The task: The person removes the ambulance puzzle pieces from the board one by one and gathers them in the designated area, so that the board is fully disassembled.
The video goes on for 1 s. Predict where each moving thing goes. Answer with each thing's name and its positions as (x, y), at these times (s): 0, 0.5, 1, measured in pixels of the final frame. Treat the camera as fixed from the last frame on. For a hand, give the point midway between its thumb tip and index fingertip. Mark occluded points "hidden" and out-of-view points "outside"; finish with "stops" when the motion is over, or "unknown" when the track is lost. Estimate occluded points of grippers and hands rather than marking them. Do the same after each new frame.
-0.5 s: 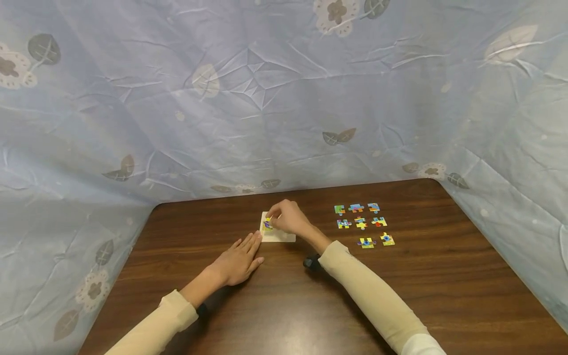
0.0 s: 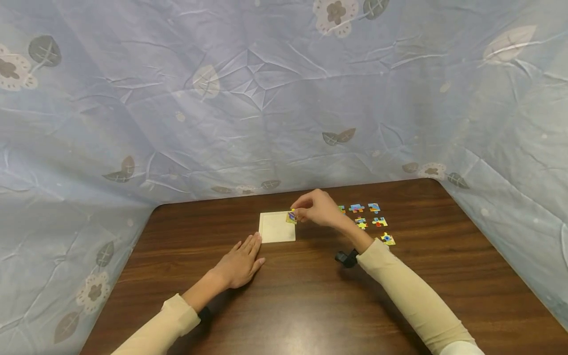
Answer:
yellow and blue puzzle piece: (292, 217) (330, 223) (348, 242)
right hand: (292, 212) (330, 217) (347, 235)

